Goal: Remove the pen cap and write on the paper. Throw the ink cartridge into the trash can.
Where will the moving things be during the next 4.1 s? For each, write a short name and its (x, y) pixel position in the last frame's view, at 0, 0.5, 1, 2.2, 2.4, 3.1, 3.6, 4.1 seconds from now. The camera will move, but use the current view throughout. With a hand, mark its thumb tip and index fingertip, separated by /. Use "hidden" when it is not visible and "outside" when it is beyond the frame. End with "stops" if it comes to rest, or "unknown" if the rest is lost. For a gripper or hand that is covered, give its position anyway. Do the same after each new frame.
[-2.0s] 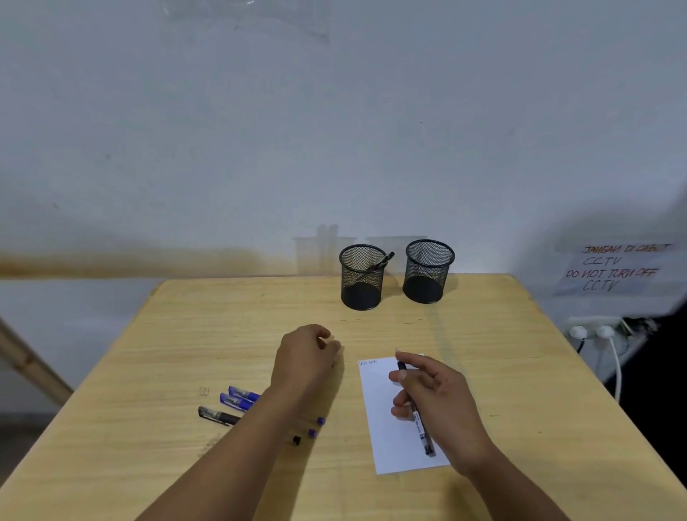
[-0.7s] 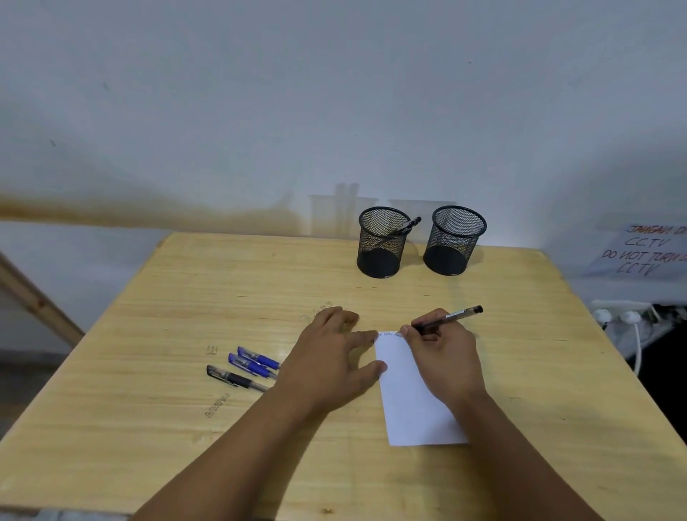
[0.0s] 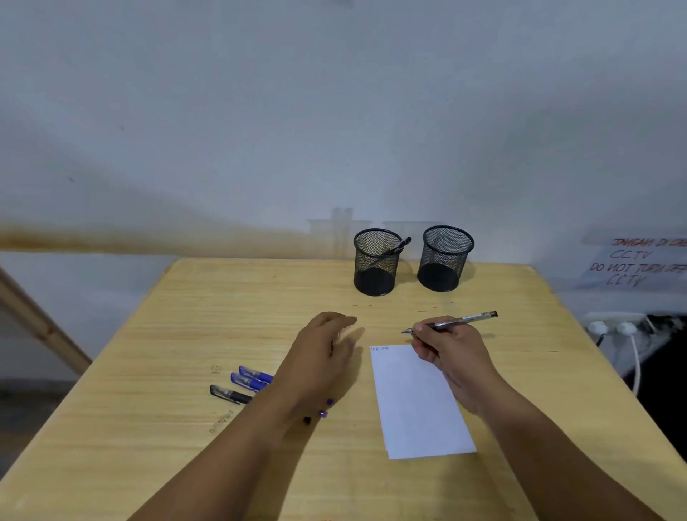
black pen with barcode label: (451, 322) (447, 330) (469, 324) (535, 357) (564, 376) outside outside hidden
clear pen cap with black clip: hidden (331, 336) (361, 321) (469, 347) (498, 363) (663, 440) outside hidden
left hand: (349, 338)/(356, 319) (333, 330)/(344, 327) (351, 323)/(360, 317) (456, 346)/(469, 337) (479, 360)/(494, 357) (663, 448)/(674, 431) outside outside
right hand: (416, 328)/(413, 331) (410, 337)/(413, 333) (432, 321)/(436, 316) (495, 350)/(501, 344) (520, 368)/(521, 361) outside outside outside

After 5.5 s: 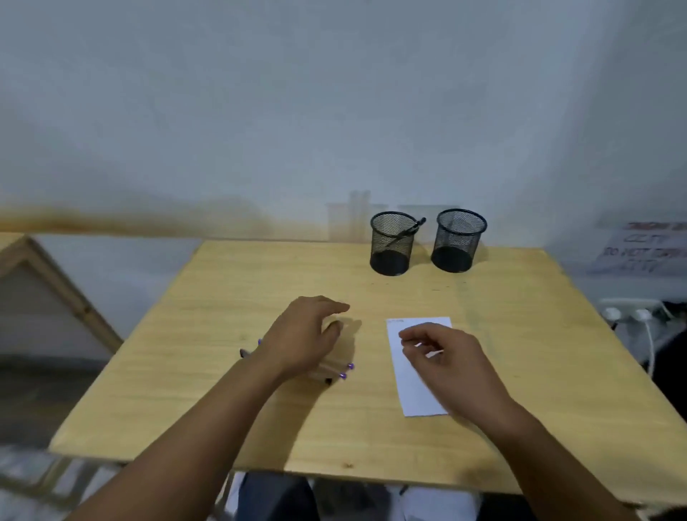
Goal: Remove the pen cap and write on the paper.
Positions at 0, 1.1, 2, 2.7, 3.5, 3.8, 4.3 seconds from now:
blue pen: (335, 363) (397, 305) (456, 321) (455, 341) (448, 292) (444, 292) (441, 296)
clear pen cap with blue clip: hidden hidden (414, 313) (351, 308) stops
left hand: (338, 322)/(348, 306) (375, 303)/(384, 305) (409, 310)/(416, 309) (354, 313)/(357, 299) (406, 356)/(392, 322) stops
right hand: (408, 347)/(398, 340) (383, 314)/(378, 306) (420, 317)/(428, 324) (443, 321)/(440, 309) (419, 311)/(421, 304) (415, 315)/(422, 311) (413, 315)/(420, 315)

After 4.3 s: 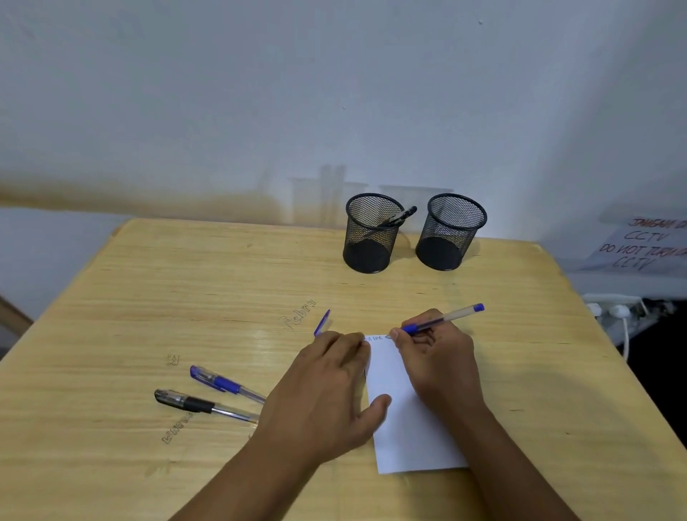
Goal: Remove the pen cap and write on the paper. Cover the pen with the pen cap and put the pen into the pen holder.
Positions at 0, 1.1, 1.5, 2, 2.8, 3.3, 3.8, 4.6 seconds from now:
blue pen: (438, 320) (441, 320) (446, 318) (444, 319) (445, 319) (472, 312) (465, 335) (451, 337)
clear pen cap with blue clip: (322, 323) (322, 323) (322, 323) (322, 323) (322, 323) (322, 323) (321, 327) (369, 346)
left hand: (388, 394)/(370, 342) (388, 396)/(369, 348) (389, 394)/(369, 345) (387, 395)/(369, 346) (387, 395)/(369, 346) (387, 390)/(362, 367) (321, 335)/(315, 346) (357, 355)/(361, 349)
right hand: (395, 330)/(404, 329) (397, 332)/(404, 331) (400, 329)/(410, 329) (400, 331)/(408, 331) (401, 328)/(410, 329) (427, 317)/(435, 306) (422, 337)/(419, 333) (408, 344)/(416, 339)

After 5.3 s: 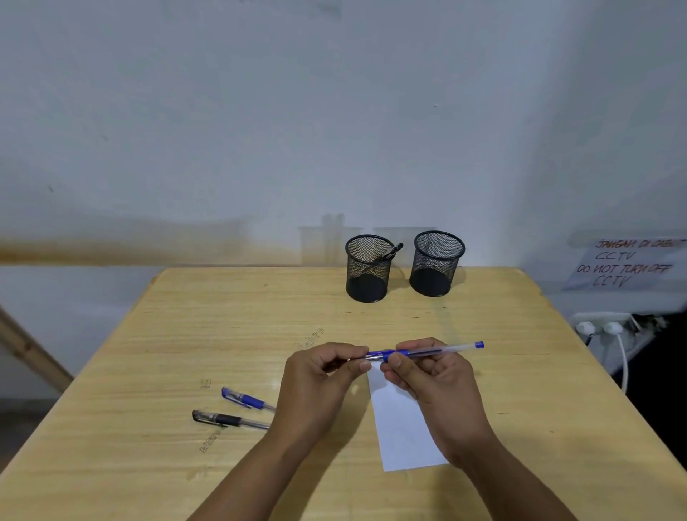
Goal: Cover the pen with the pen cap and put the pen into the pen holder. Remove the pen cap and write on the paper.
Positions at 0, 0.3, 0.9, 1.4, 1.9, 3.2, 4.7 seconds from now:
blue pen: (423, 351) (417, 307) (392, 253) (377, 259) stops
clear pen cap with blue clip: (374, 357) (377, 327) hidden hidden hidden hidden (326, 355)
blue pen: (265, 406) (265, 406) (265, 406) (265, 406) (265, 406) (415, 389) (441, 335)
clear pen cap with blue clip: (232, 395) (232, 395) (232, 395) (232, 395) (232, 395) (386, 379) (326, 355)
left hand: (366, 362)/(368, 351) (375, 339)/(372, 324) (380, 278)/(356, 251) (363, 281)/(341, 257) (276, 353)/(283, 346) (383, 380)/(391, 381) (394, 400)/(371, 344)
right hand: (392, 356)/(394, 350) (397, 312)/(408, 309) (407, 246)/(394, 237) (376, 257)/(382, 234) (305, 395)/(305, 386) (393, 385)/(393, 385) (409, 344)/(410, 339)

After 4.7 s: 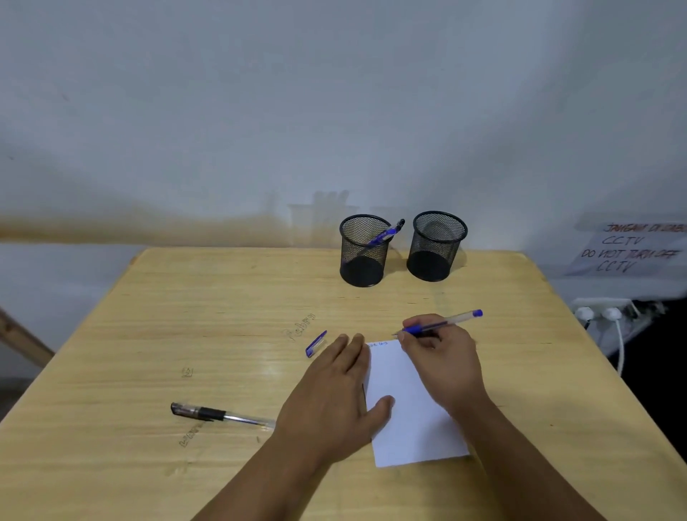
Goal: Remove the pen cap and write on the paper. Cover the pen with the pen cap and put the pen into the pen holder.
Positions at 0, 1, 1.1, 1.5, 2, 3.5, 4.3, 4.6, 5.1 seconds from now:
blue pen: (439, 324) (436, 327) (439, 326) (439, 325) (439, 324) (462, 322) (446, 335) stops
clear pen cap with blue clip: (316, 344) (316, 344) (316, 344) (316, 344) (316, 344) (316, 344) (316, 343) (339, 340) (372, 341)
left hand: (388, 393)/(365, 332) (390, 392)/(366, 332) (390, 392)/(366, 331) (390, 392)/(366, 330) (390, 391)/(366, 331) (391, 395)/(371, 355) (314, 344)/(313, 350) (332, 345)/(336, 344) (367, 350)/(371, 343)
right hand: (405, 333)/(405, 328) (400, 337)/(407, 336) (401, 337)/(409, 337) (402, 336)/(409, 337) (404, 335)/(411, 336) (422, 325)/(425, 325) (402, 348)/(404, 340) (406, 336)/(409, 327) (403, 343)/(410, 335)

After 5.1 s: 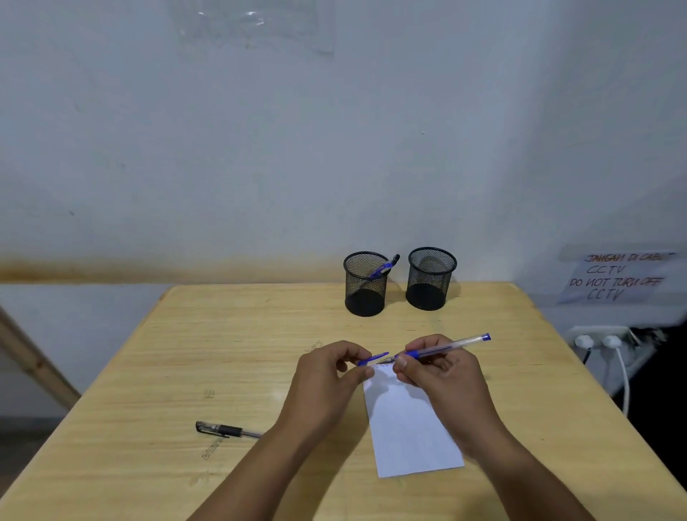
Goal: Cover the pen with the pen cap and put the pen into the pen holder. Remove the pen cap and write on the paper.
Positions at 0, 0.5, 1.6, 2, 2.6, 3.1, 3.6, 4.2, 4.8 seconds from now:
blue pen: (438, 349) (448, 361) (485, 325) (474, 263) (442, 265) (437, 272) stops
clear pen cap with blue clip: (372, 359) (378, 373) (442, 345) hidden hidden hidden hidden hidden hidden
black pen with clear barrel: (245, 433) (245, 433) (245, 433) (245, 433) (245, 433) (245, 433) (245, 433) (249, 433) (362, 389)
clear pen cap with black clip: (207, 428) (207, 428) (207, 428) (207, 428) (207, 428) (207, 428) (207, 428) (214, 428) (328, 381)
left hand: (368, 368)/(371, 361) (372, 380)/(376, 373) (442, 356)/(442, 342) (443, 303)/(419, 287) (444, 287)/(419, 270) (436, 313)/(414, 287) (320, 354)/(314, 333) (221, 426)/(227, 422) (337, 381)/(344, 379)
right hand: (398, 359)/(404, 352) (407, 372)/(412, 364) (455, 335)/(458, 333) (488, 276)/(486, 272) (447, 255)/(447, 262) (461, 257)/(460, 250) (348, 347)/(343, 347) (253, 429)/(250, 430) (339, 386)/(336, 384)

